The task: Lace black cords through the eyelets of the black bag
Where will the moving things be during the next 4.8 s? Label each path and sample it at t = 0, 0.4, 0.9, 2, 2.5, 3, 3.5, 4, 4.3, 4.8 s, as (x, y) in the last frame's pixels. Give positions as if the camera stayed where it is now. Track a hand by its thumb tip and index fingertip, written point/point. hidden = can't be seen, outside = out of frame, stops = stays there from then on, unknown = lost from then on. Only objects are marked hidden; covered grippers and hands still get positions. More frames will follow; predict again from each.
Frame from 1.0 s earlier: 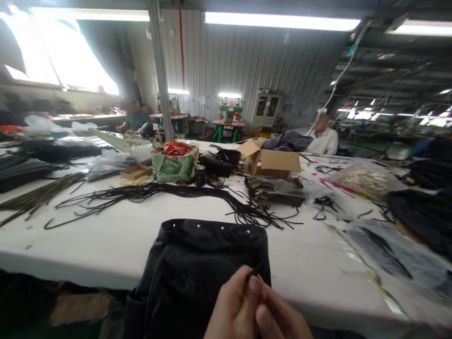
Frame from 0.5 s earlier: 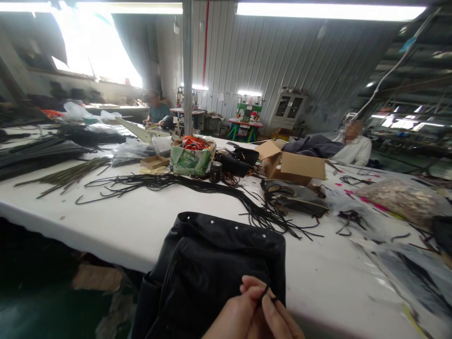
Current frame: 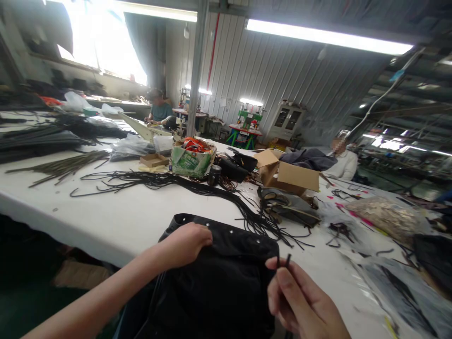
black bag with eyelets: (208, 285) (192, 292) (177, 301) (180, 304) (203, 298) (206, 286) (204, 285) (207, 294) (207, 294) (208, 227)
black cord: (236, 271) (222, 256) (205, 261) (222, 260) (247, 279) (244, 265) (243, 257) (241, 257) (240, 252) (244, 168)
left hand: (209, 240)/(205, 249) (211, 233)/(202, 243) (212, 242)/(204, 246) (199, 236)/(209, 237) (231, 264)/(234, 261) (229, 251)/(237, 252) (243, 255)/(237, 257) (242, 251)/(239, 255) (241, 236)/(241, 248) (238, 113)/(252, 124)

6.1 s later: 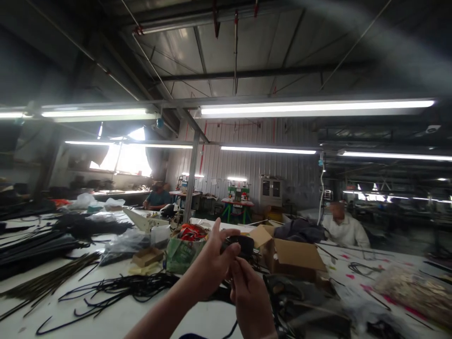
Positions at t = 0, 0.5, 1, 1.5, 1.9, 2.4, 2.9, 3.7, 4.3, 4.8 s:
black cord: (233, 325) (238, 324) (237, 320) (236, 328) (235, 223) (239, 227) (236, 220) (207, 323) (207, 325) (215, 328)
left hand: (236, 243)/(227, 221) (239, 255)/(240, 249) (238, 242)/(242, 246) (247, 252)/(249, 259) (235, 163)/(244, 169) (238, 160)/(243, 168) (231, 187)/(234, 190) (206, 308)/(204, 318) (205, 337)/(203, 326) (213, 325)/(211, 333)
right hand: (232, 259)/(223, 266) (233, 259)/(229, 255) (232, 261)/(226, 270) (230, 262)/(228, 287) (226, 304)/(225, 299) (241, 297)/(239, 295) (264, 269)/(263, 270) (227, 315)/(215, 321) outside outside

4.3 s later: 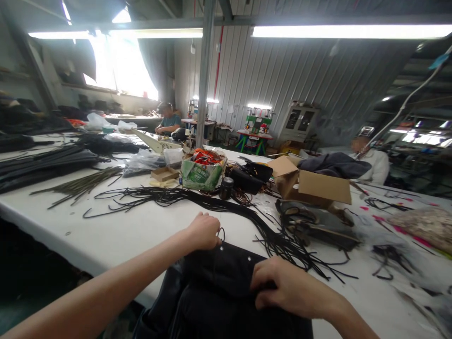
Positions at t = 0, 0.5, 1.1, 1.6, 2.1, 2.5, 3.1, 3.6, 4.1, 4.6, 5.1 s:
black bag with eyelets: (226, 299) (235, 288) (235, 295) (232, 296) (248, 310) outside stops
black cord: (222, 234) (229, 235) (236, 223) (233, 220) (233, 239) (246, 246) (283, 218) (267, 247) (278, 208) (292, 221) (306, 231)
left hand: (220, 242)/(218, 233) (227, 232)/(225, 237) (242, 231)/(240, 229) (251, 198)/(250, 196) (237, 251)/(225, 253) (251, 242)/(244, 246) (266, 174)/(271, 178) unknown
right hand: (261, 313)/(251, 301) (259, 259)/(251, 257) (270, 246)/(270, 253) (262, 236)/(271, 254) (251, 252)/(249, 254) (253, 246)/(258, 253) (286, 176)/(283, 175) (267, 191)/(268, 196) (281, 166)/(272, 168) (294, 156)/(276, 178) (304, 139)/(279, 168)

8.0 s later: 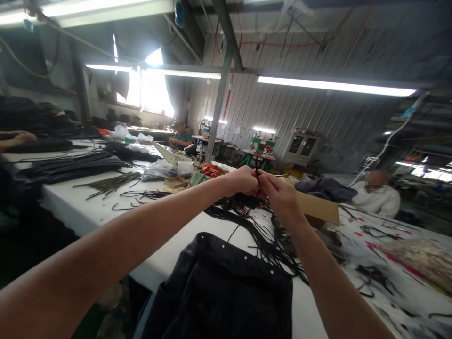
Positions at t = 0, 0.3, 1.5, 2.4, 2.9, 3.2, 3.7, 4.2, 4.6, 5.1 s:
black bag with eyelets: (222, 294) (222, 294) (194, 291) (191, 292) (199, 288) (206, 284) (215, 287) (209, 283) stops
black cord: (251, 207) (240, 209) hidden (190, 242) (169, 222) (148, 217) (152, 217) (169, 254) (200, 239) (201, 239)
left hand: (260, 188)/(263, 192) (252, 196)/(249, 199) (181, 240)/(185, 242) (188, 247)/(194, 243) (153, 198)/(153, 200) (117, 170)/(117, 171) (148, 167)/(146, 172) (191, 231)/(192, 235) (197, 236)/(197, 241) (200, 238)/(195, 242)
right hand: (261, 177)/(255, 172) (255, 179)/(253, 179) (210, 244)/(211, 250) (202, 242)/(203, 248) (207, 234)/(207, 241) (211, 233)/(213, 245) (212, 238)/(206, 231) (211, 242)/(205, 238) stops

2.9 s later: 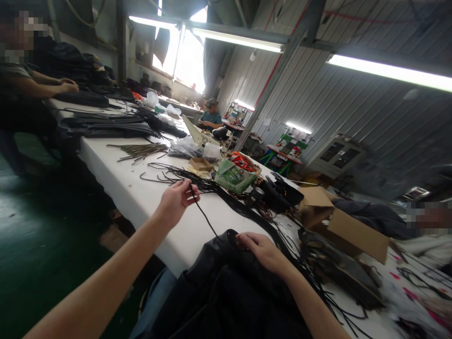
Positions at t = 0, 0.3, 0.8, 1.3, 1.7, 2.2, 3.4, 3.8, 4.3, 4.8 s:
black bag with eyelets: (226, 294) (232, 291) (237, 293) (239, 294) (244, 298) (244, 295) (238, 290) (240, 288) (242, 291) (246, 293)
black cord: (203, 213) (185, 202) (189, 204) (198, 247) (234, 241) (234, 240) (199, 248) (239, 238) (254, 246) (274, 247)
left hand: (190, 182)/(191, 184) (160, 141)/(161, 143) (195, 146)/(189, 150) (224, 227)/(224, 233) (230, 236)/(231, 242) (234, 239)/(228, 243) (230, 239)/(236, 244) (229, 238)/(235, 241) (238, 226)/(239, 216) (246, 236)/(238, 224)
right hand: (241, 236)/(236, 241) (243, 236)/(241, 247) (239, 238)/(232, 228) (244, 246)/(237, 239) (247, 251)/(240, 242) (247, 250)/(240, 242) (241, 248)/(243, 253) (233, 247)/(230, 248) (262, 249)/(259, 252) (311, 255)/(306, 256)

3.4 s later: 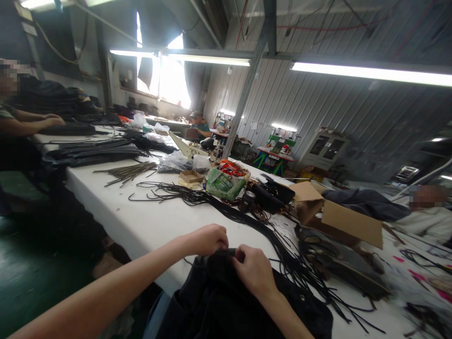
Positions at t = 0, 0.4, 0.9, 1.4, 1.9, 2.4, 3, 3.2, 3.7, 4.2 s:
black bag with eyelets: (233, 301) (236, 299) (239, 302) (243, 303) (243, 302) (245, 304) (246, 302) (245, 306) (244, 309) (237, 314)
black cord: (189, 263) (231, 246) (247, 251) (269, 249) (274, 249) (276, 247) (274, 243) (274, 245) (284, 264) (252, 264)
left hand: (221, 248)/(227, 253) (221, 247)/(227, 249) (228, 233)/(229, 222) (236, 242)/(229, 231) (226, 258)/(221, 244) (232, 260)/(244, 245) (246, 256)/(247, 256) (260, 238)/(253, 259) (245, 259)/(248, 260) (242, 259)/(249, 260)
right hand: (232, 256)/(235, 260) (225, 256)/(223, 257) (255, 254)/(252, 257) (304, 251)/(301, 253) (323, 251)/(322, 256) (312, 245)/(308, 244) (317, 255)/(310, 249) (318, 261)/(309, 254) (312, 283)/(303, 275) (261, 272)/(255, 273)

